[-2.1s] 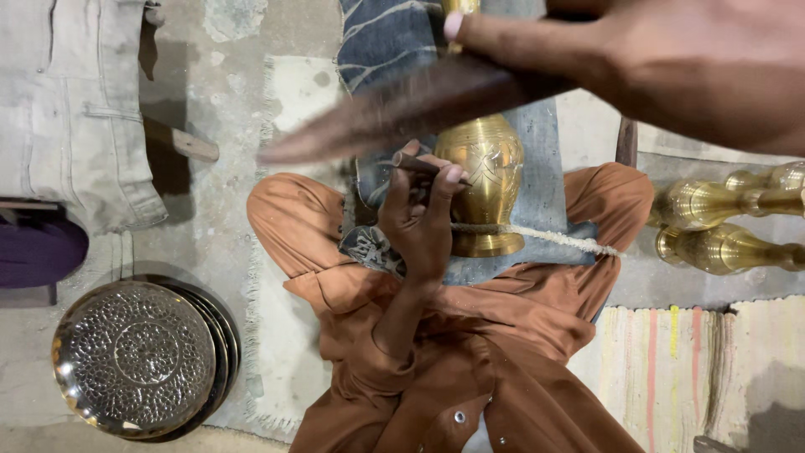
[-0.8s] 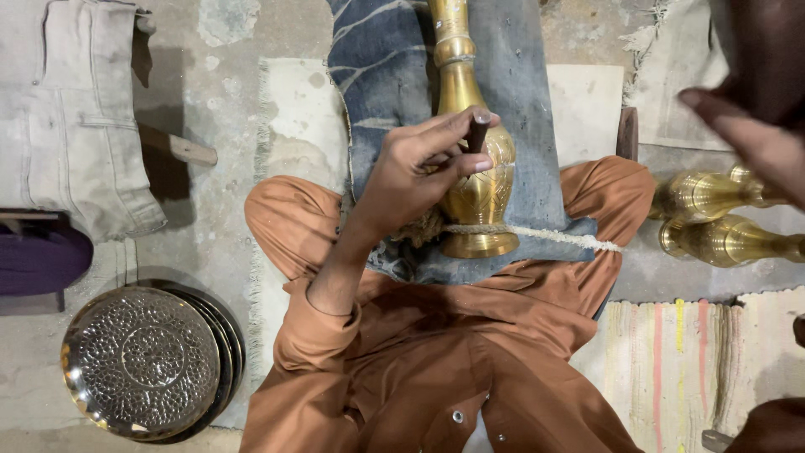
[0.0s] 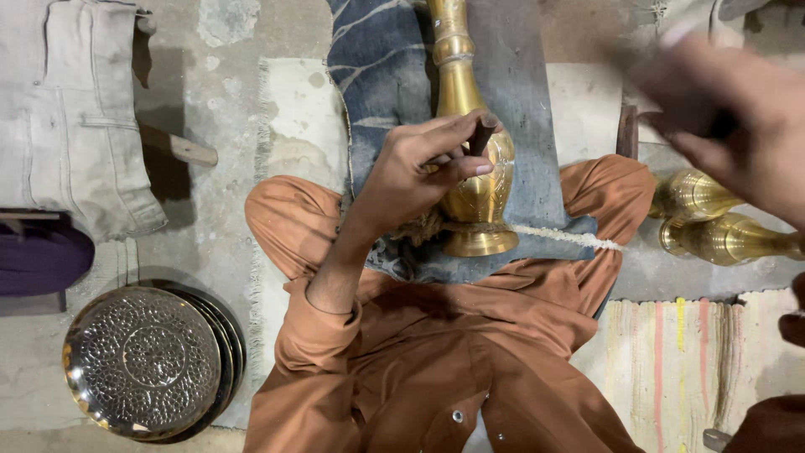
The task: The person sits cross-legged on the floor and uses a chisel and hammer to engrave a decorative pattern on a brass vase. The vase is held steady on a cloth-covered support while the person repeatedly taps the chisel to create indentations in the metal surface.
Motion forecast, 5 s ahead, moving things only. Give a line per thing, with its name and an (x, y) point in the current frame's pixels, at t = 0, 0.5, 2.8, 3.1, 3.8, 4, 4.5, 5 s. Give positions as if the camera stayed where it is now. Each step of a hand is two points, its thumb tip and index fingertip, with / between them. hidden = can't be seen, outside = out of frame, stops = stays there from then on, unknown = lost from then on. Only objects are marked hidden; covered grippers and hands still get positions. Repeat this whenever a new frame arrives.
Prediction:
dark wooden hammer stick: (654, 73) (580, 109) (543, 51) (580, 38) (439, 78) (456, 114) (502, 131) (596, 52)
small metal chisel: (481, 138) (475, 144) (447, 146) (445, 152) (436, 171) (435, 175) (435, 183) (448, 170)
left hand: (487, 167)/(488, 116) (484, 169)/(486, 134) (474, 158)/(457, 121) (470, 162)/(447, 143) (460, 174)/(445, 176) (460, 176)/(447, 176) (452, 178)/(430, 166) (470, 170)/(446, 161)
right hand: (662, 136)/(672, 59) (660, 130)/(668, 57) (634, 81)/(610, 22) (613, 88)/(594, 28) (616, 104)/(540, 35) (609, 103)/(539, 39) (638, 96)/(576, 51) (652, 106)/(630, 37)

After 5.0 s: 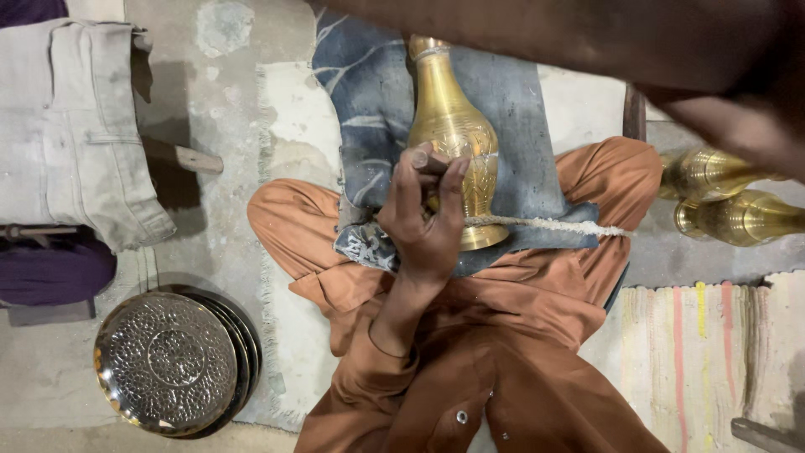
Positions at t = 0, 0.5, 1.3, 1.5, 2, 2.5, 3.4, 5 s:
dark wooden hammer stick: (579, 31) (586, 30) (761, 62) (688, 82) (667, 120) (660, 169) (664, 155) (494, 74)
small metal chisel: (436, 165) (450, 146) (490, 139) (509, 139) (522, 164) (530, 159) (515, 146) (447, 142)
left hand: (458, 163)/(434, 155) (470, 154)/(450, 128) (506, 165)/(506, 114) (512, 168)/(526, 112) (509, 188)/(552, 160) (523, 188)/(571, 152) (510, 172)/(539, 122) (469, 153)/(448, 113)
right hand: (642, 85)/(611, 13) (621, 85)/(605, 4) (684, 129)/(686, 86) (636, 162)/(686, 96) (611, 188)/(663, 161) (595, 225)/(635, 207) (632, 193)/(699, 130) (581, 90)/outside

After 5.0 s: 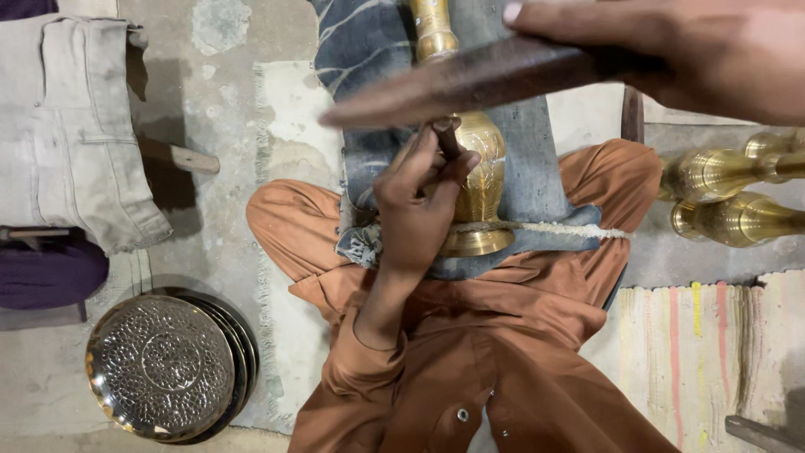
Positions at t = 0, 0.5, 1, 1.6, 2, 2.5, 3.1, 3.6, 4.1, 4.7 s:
dark wooden hammer stick: (497, 76) (504, 52) (712, 53) (706, 35) (635, 46) (593, 150) (715, 85) (567, 153) (695, 138) (603, 98)
small metal chisel: (450, 143) (442, 146) (439, 169) (448, 165) (467, 160) (504, 162) (505, 169) (489, 185) (494, 186) (453, 159)
left hand: (473, 154)/(452, 115) (469, 157)/(443, 128) (457, 180)/(429, 138) (473, 175)/(444, 135) (488, 180)/(477, 135) (502, 190)/(524, 143) (498, 197)/(518, 151) (496, 201)/(510, 160) (492, 207)/(501, 182) (467, 180)/(469, 125)
right hand: (584, 92)/(577, 1) (596, 75)/(550, 8) (632, 134)/(627, 89) (639, 96)/(644, 66) (636, 120)/(621, 16) (631, 178)/(675, 115) (631, 178)/(677, 97) (639, 175)/(660, 133) (657, 183)/(669, 132) (694, 124)/(693, 33)

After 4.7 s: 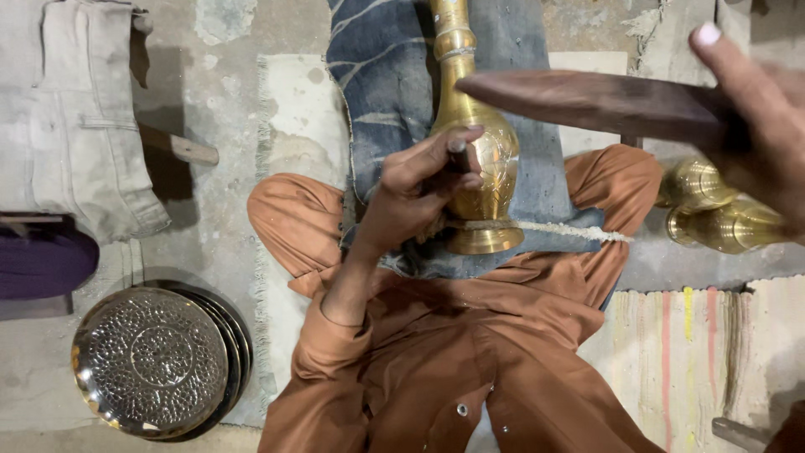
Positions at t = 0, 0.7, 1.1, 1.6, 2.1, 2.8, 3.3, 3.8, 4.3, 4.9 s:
dark wooden hammer stick: (610, 104) (558, 64) (456, 32) (357, 96) (376, 109) (408, 123) (441, 151) (556, 117) (531, 126) (542, 123)
small metal chisel: (463, 159) (451, 158) (432, 167) (423, 187) (422, 185) (427, 191) (410, 126) (395, 68) (429, 54) (416, 96)
left hand: (476, 180)/(481, 125) (468, 181)/(468, 150) (460, 178)/(441, 152) (449, 186)/(418, 165) (449, 186)/(419, 166) (455, 189)/(433, 174) (409, 175)/(402, 168) (399, 62)/(388, 37) (434, 58)/(423, 25) (428, 95)/(418, 65)
right hand: (696, 134)/(701, 45) (620, 109)/(585, 18) (548, 95)/(520, 28) (509, 82)/(404, 46) (506, 93)/(411, 40) (539, 113)/(450, 40) (590, 92)/(480, 53) (543, 209)/(534, 131) (512, 210)/(507, 156) (520, 214)/(522, 159)

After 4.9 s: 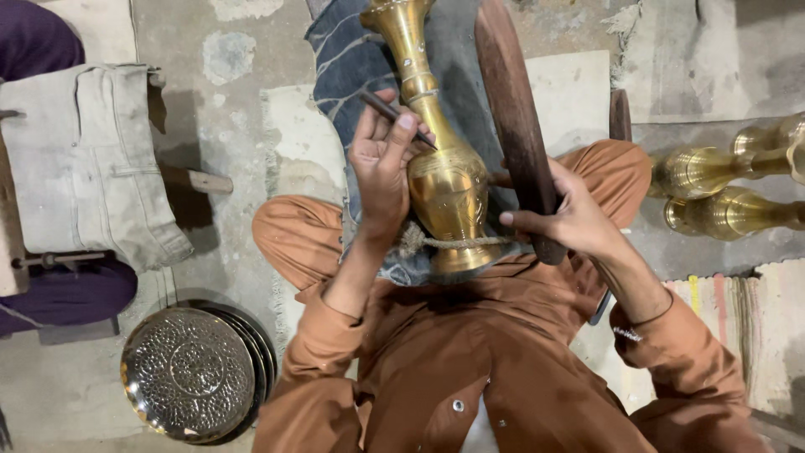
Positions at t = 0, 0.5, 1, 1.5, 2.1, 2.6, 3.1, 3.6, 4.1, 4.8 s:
dark wooden hammer stick: (518, 132) (573, 201) (620, 230) (602, 217) (694, 218) (590, 227) (671, 234) (590, 241) (643, 244) (717, 250)
small metal chisel: (398, 120) (460, 108) (528, 164) (530, 177) (535, 184) (537, 192) (535, 196) (529, 199) (526, 202) (516, 209)
left hand: (407, 119)/(397, 90) (467, 145)/(475, 98) (515, 197)/(553, 147) (509, 205)/(562, 172) (511, 208)/(564, 183) (506, 215)/(565, 195) (504, 218)/(563, 199) (500, 220)/(558, 205) (497, 222)/(560, 211) (488, 225)/(550, 220)
right hand: (506, 219)/(503, 167) (546, 253)/(555, 222) (563, 276)/(585, 253) (564, 269)/(600, 235) (586, 254)/(624, 240) (565, 263)/(607, 243) (569, 262)/(618, 244) (572, 265)/(624, 249) (578, 268)/(617, 258) (597, 268)/(640, 257)

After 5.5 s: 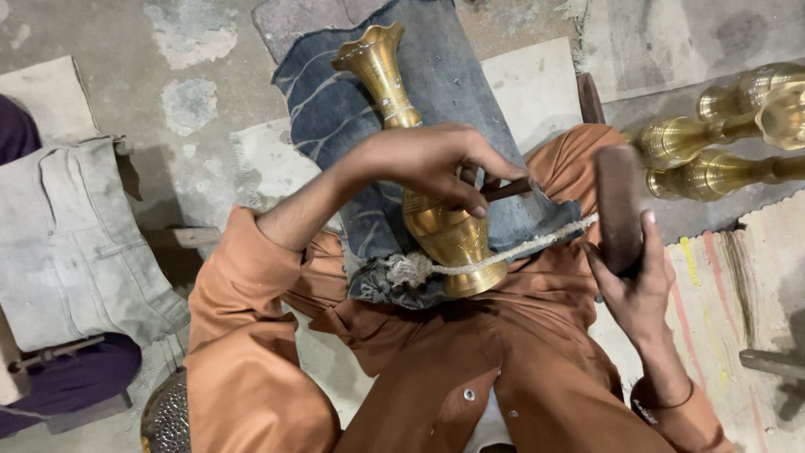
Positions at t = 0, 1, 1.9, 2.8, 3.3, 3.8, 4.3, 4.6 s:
dark wooden hammer stick: (619, 211) (624, 101) hidden (461, 100) (453, 86) (564, 134) (593, 194) (621, 195)
small metal chisel: (501, 191) (480, 168) (423, 169) (406, 192) (417, 180) (469, 167) (508, 181) (511, 189)
left hand: (484, 217)/(535, 191) (477, 201)/(498, 154) (443, 186)/(420, 149) (436, 192)/(394, 169) (443, 189)/(418, 161) (470, 199)/(483, 145) (497, 211)/(533, 162) (492, 215)/(539, 178)
right hand: (592, 254)/(651, 217) (604, 182)/(656, 103) unknown

